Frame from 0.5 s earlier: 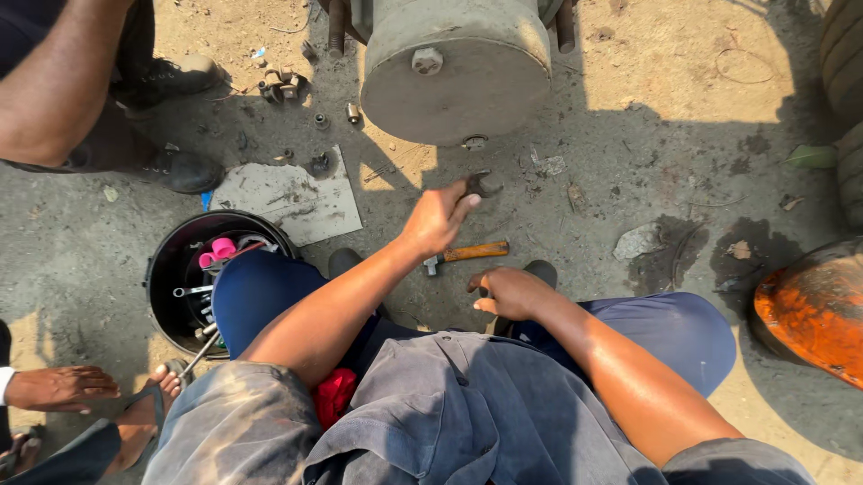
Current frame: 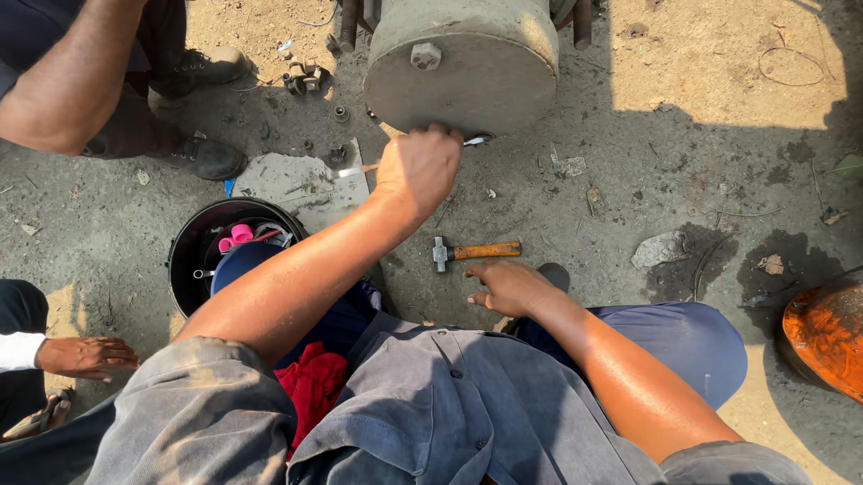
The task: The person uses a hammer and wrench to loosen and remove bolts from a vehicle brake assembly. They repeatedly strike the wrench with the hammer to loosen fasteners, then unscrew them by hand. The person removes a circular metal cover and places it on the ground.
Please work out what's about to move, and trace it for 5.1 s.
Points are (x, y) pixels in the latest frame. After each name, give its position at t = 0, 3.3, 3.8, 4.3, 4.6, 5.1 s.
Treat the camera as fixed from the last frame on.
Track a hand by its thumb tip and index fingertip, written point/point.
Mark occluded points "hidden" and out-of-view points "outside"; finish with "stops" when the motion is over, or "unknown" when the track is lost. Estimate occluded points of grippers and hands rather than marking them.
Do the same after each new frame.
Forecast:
steel combination wrench: (411, 156) (425, 138) (555, 176) (513, 118) (513, 118) (469, 140)
metal hex plug bolt: (476, 139) (498, 130) (514, 134) (485, 140) stops
left hand: (451, 147)/(447, 150) (396, 131)/(391, 138) (601, 202)/(627, 216) (474, 38)/(506, 35) (460, 125)/(476, 129) (435, 171)/(431, 172)

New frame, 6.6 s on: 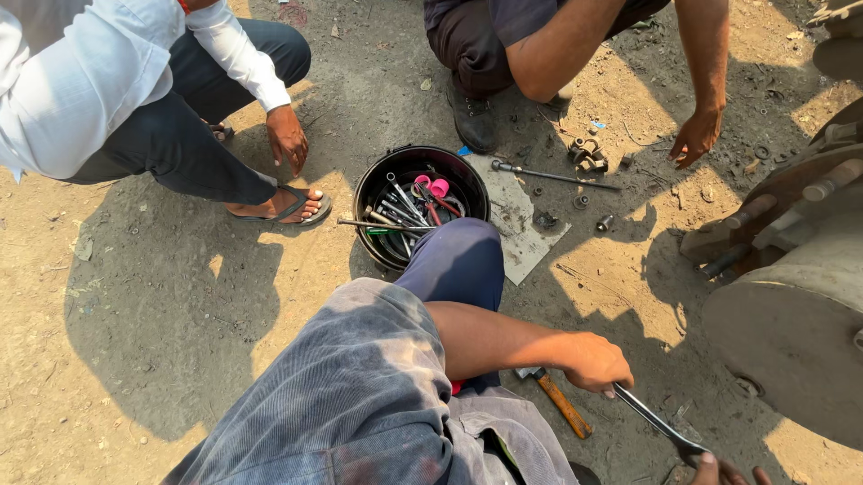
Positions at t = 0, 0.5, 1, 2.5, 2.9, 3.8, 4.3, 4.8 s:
steel combination wrench: (654, 419) (620, 425) (658, 372) (663, 371) outside (663, 398) (651, 368) (658, 367)
left hand: (611, 399)/(617, 393) (642, 382)/(644, 354) (640, 349)/(636, 329) (621, 365)/(617, 342) (643, 317)/(635, 295) (743, 263)/(757, 227) (722, 310)/(734, 260) (706, 312)/(713, 267)
right hand: (713, 433)/(739, 435) (629, 414)/(607, 405) (729, 395)/(678, 377) (723, 397)/(682, 383) (729, 415)/(755, 437) (724, 412)/(683, 401) (722, 393)/(692, 377) (720, 392)/(684, 377)

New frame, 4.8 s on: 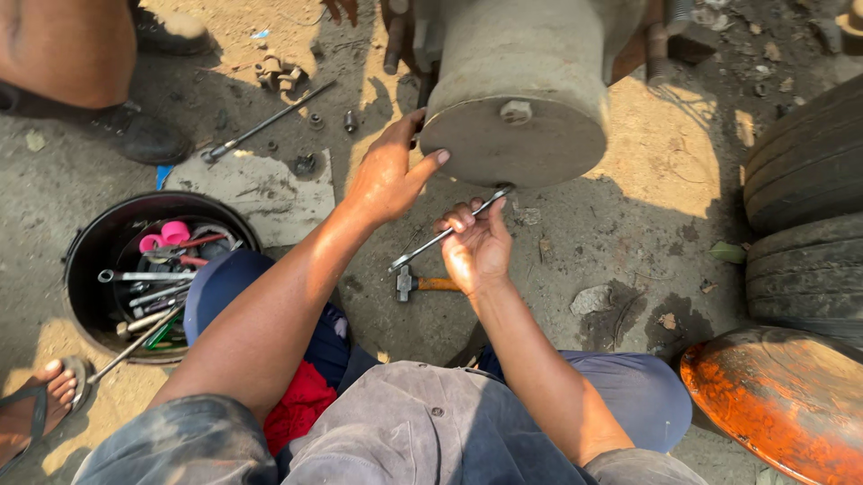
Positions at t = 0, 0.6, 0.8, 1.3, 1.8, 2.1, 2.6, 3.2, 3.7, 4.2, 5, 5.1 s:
steel combination wrench: (449, 230) (513, 215) (519, 227) (559, 223) (447, 211) (519, 224) (538, 203) (545, 238) (455, 213) (554, 237) (505, 238) (538, 240)
metal hex plug bolt: (504, 189) (502, 192) (504, 191) (512, 188) (504, 188) (511, 188) (490, 199) (509, 192) (500, 199) (508, 196) stops
left hand: (443, 156)/(421, 113) (457, 233)/(440, 199) (503, 232)/(480, 201) (498, 235)/(482, 198) (339, 132)/(314, 144) (360, 151)/(331, 142) (392, 159)/(362, 143) (396, 168)/(364, 151) (387, 160)/(356, 143) (392, 171)/(355, 157) (407, 198)/(374, 187) (412, 198)/(378, 187)
right hand: (504, 197)/(477, 210) (494, 214)/(502, 217) (506, 236)/(518, 237) (567, 245)/(572, 240) (413, 231)/(414, 223) (508, 259)/(511, 253) (524, 208)/(529, 196) (552, 285)/(541, 280) (435, 237)/(418, 211) (578, 294)/(557, 286) (492, 302)/(481, 280) (537, 295)/(523, 282)

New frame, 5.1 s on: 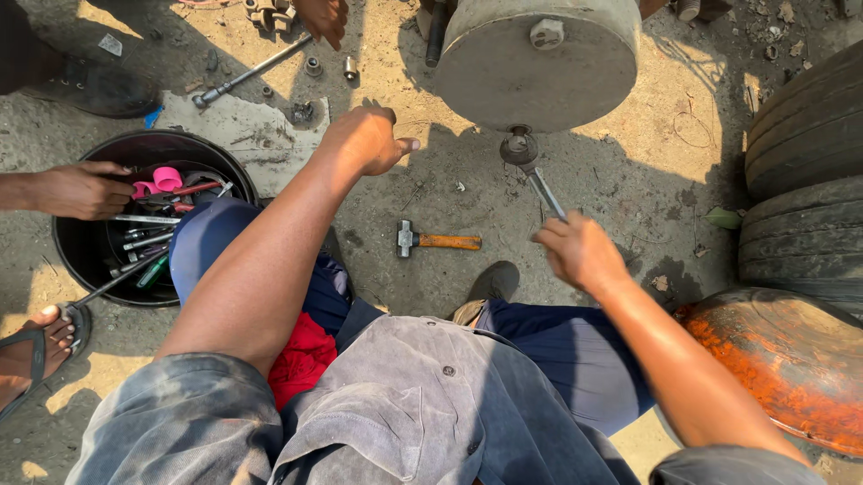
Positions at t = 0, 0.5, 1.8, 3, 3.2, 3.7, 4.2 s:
steel combination wrench: (546, 193) (479, 163) (555, 192) (485, 260) (477, 260) (466, 262) (465, 249)
metal hex plug bolt: (518, 143) (519, 142) (518, 144) (504, 136) (504, 146) (478, 135) (473, 141)
left hand: (419, 145)/(384, 134) (418, 129)/(384, 111) (413, 141)/(378, 126) (508, 136)/(503, 153) (496, 132)/(512, 152) (484, 130)/(474, 143) (476, 118)/(478, 138)
right hand: (542, 248)/(529, 235) (457, 193)/(437, 177) (570, 240)/(551, 229) (466, 287)/(473, 287) (459, 285)/(466, 284) (435, 292)/(439, 288) (425, 285)/(432, 284)

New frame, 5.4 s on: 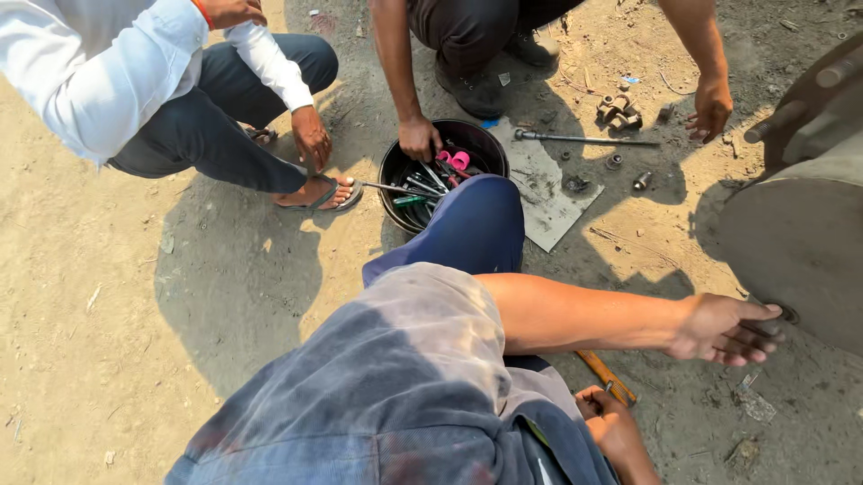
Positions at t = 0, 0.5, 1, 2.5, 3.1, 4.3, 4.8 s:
steel combination wrench: hidden hidden hidden (602, 402) (607, 390) outside outside
left hand: (790, 312)/(783, 347) (774, 315)/(781, 356) (758, 308)/(773, 346) (539, 227)/(536, 224) (580, 178)/(571, 150) outside outside
right hand: (576, 399)/(575, 405) (572, 429)/(576, 431) (574, 427)/(582, 433) (558, 406)/(565, 410) (586, 416)/(582, 396) outside outside

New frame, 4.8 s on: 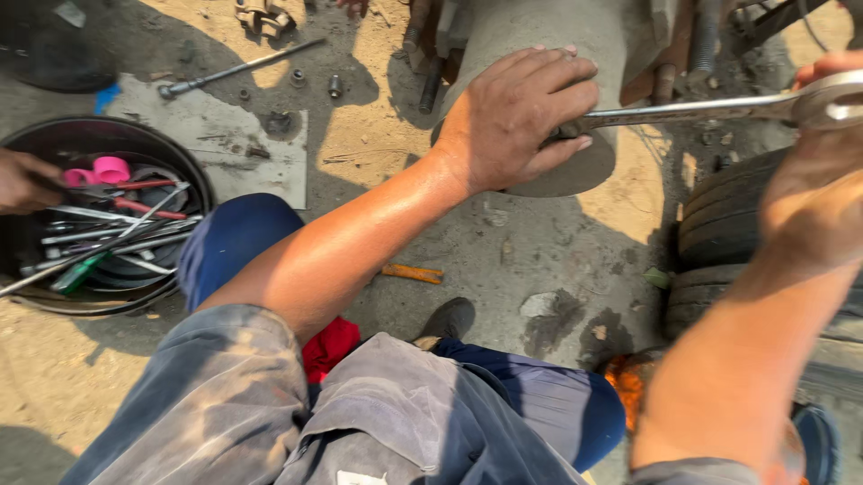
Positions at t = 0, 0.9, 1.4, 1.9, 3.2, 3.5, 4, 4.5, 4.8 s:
steel combination wrench: (701, 110) (680, 78) (635, 85) (586, 93) (628, 76) (594, 118) (581, 11) (474, 56) (463, 55)
hammer with orange handle: (403, 272) (403, 272) (403, 272) (400, 271) (680, 288) (675, 183) (691, 295) (539, 332) (536, 338)
right hand: (844, 143)/(805, 118) outside/(852, 36) (598, 229)/(592, 222) (396, 281)/(395, 258) (720, 285)/(675, 274) (742, 192)/(681, 191) (716, 296)/(669, 285) (555, 306)/(530, 307) (550, 311)/(525, 313)

